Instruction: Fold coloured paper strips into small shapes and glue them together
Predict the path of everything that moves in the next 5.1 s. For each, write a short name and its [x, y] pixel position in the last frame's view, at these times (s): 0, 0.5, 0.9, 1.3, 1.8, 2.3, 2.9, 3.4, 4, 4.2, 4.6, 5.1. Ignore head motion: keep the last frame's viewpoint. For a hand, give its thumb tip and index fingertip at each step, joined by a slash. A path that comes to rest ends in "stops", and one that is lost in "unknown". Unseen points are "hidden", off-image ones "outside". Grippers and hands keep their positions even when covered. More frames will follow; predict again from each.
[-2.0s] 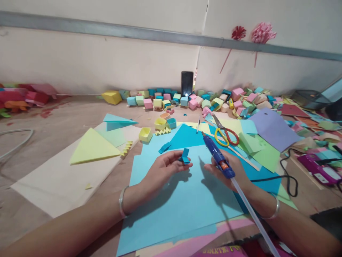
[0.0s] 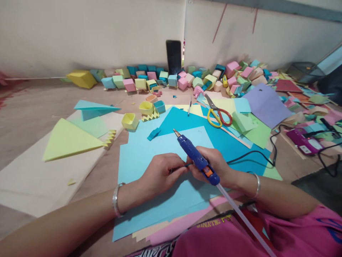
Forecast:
blue hot glue gun: [197, 157] [204, 148] [203, 146] [198, 145] [279, 100] [267, 116] [263, 115] stops
folded teal paper piece: [186, 166] [182, 154] [178, 153] [176, 151] [172, 145] [178, 149] [183, 159] [185, 162] [182, 167] [183, 166] [184, 165] [186, 169]
left hand: [188, 169]/[189, 174] [183, 156]/[180, 167] [182, 153]/[177, 162] [181, 148]/[174, 162] [178, 150]/[172, 146] [176, 153]/[175, 151] [178, 162]/[182, 162] [180, 168]/[190, 170] [181, 175]/[186, 177] [185, 175]/[182, 164] [186, 172]/[183, 170] [188, 174]/[184, 173]
right hand: [192, 169]/[192, 165] [190, 159]/[190, 150] [191, 157]/[192, 152] [189, 157]/[193, 153] [273, 111]/[276, 106] [263, 107]/[271, 112] [186, 159]/[185, 160] [182, 170]/[188, 168] [182, 174]/[185, 171] [184, 168]/[186, 165] [187, 165]/[186, 164] [190, 168]/[191, 168]

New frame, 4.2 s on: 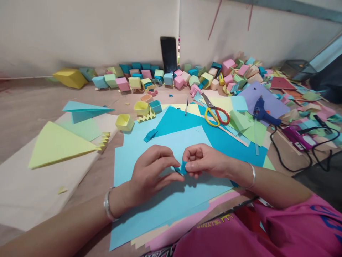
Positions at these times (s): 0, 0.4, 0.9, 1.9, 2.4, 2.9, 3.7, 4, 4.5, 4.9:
folded teal paper piece: [182, 168] [183, 167] [185, 171] [183, 169] [181, 170] [182, 170] [182, 170] [181, 161] [179, 156] [179, 166]
left hand: [184, 178]/[180, 167] [185, 174]/[182, 172] [187, 177]/[183, 176] [185, 172]/[180, 171] [182, 171]/[181, 168] [185, 173]/[181, 170] [184, 171]/[182, 170] [186, 172]/[176, 150] [179, 162]/[179, 160] [182, 169]/[180, 171]
right hand: [183, 171]/[185, 166] [185, 167]/[184, 166] [189, 170]/[190, 170] [188, 168]/[188, 173] [187, 171]/[182, 172] [187, 171]/[187, 175] [188, 168]/[191, 176] [191, 160]/[191, 165] [187, 163]/[185, 165] [184, 164]/[182, 163]

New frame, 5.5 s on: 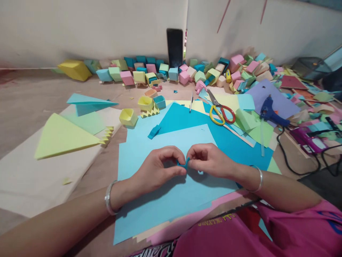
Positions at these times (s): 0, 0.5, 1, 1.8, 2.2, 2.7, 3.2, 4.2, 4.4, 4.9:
folded teal paper piece: [185, 164] [184, 166] [183, 167] [186, 170] [186, 169] [182, 167] [180, 167] [178, 163] [177, 164] [173, 161]
right hand: [190, 165]/[189, 165] [191, 166]/[193, 170] [190, 168]/[193, 175] [191, 165]/[194, 174] [190, 168]/[190, 175] [189, 173]/[190, 177] [188, 173]/[187, 177] [187, 168]/[188, 172] [187, 168]/[187, 172] [190, 165]/[189, 167]

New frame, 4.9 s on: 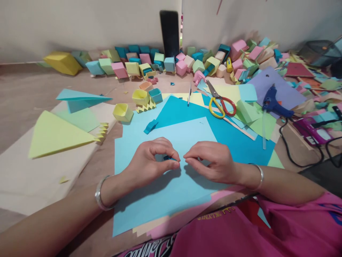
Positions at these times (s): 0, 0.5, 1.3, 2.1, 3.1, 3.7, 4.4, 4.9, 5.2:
folded teal paper piece: [170, 158] [180, 160] [180, 151] [181, 149] [180, 153] stops
left hand: [183, 164]/[181, 165] [184, 171]/[183, 148] [178, 158]/[177, 154] [180, 157]/[179, 148] [173, 156]/[177, 150] [173, 154]/[179, 153] [176, 154]/[178, 158] stops
right hand: [188, 161]/[186, 163] [189, 163]/[180, 158] [186, 152]/[184, 151] [185, 152]/[182, 149] [186, 152]/[183, 154] [187, 152]/[187, 155] [187, 151]/[186, 158] [186, 153]/[188, 161] [185, 154]/[189, 162]

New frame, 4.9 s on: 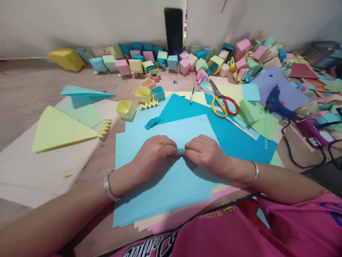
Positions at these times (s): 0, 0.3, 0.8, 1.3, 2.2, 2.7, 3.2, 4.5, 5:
left hand: [179, 152]/[180, 158] [178, 152]/[179, 158] [172, 147]/[175, 148] [170, 138]/[174, 134] [147, 119]/[146, 112] [107, 105]/[100, 95] [121, 115]/[120, 116] [146, 124]/[143, 114] [151, 131]/[158, 129]
right hand: [188, 151]/[190, 158] [187, 152]/[190, 160] [189, 146]/[184, 145] [185, 142]/[182, 141] [230, 140]/[217, 135] outside [177, 91]/[170, 93] outside unknown

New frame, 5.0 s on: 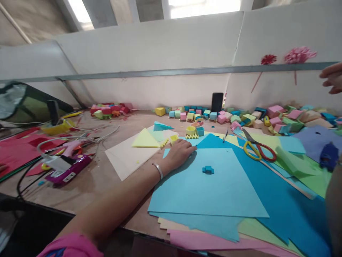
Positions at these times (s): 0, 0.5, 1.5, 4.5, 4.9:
blue hot glue gun: [329, 155] [329, 155] [329, 155] [329, 155] [341, 157]
folded teal paper strip: [190, 144] [190, 144] [191, 144] [205, 156] [205, 156]
left hand: [192, 150]/[196, 151] [190, 147]/[195, 141] [191, 150]/[195, 139] unknown

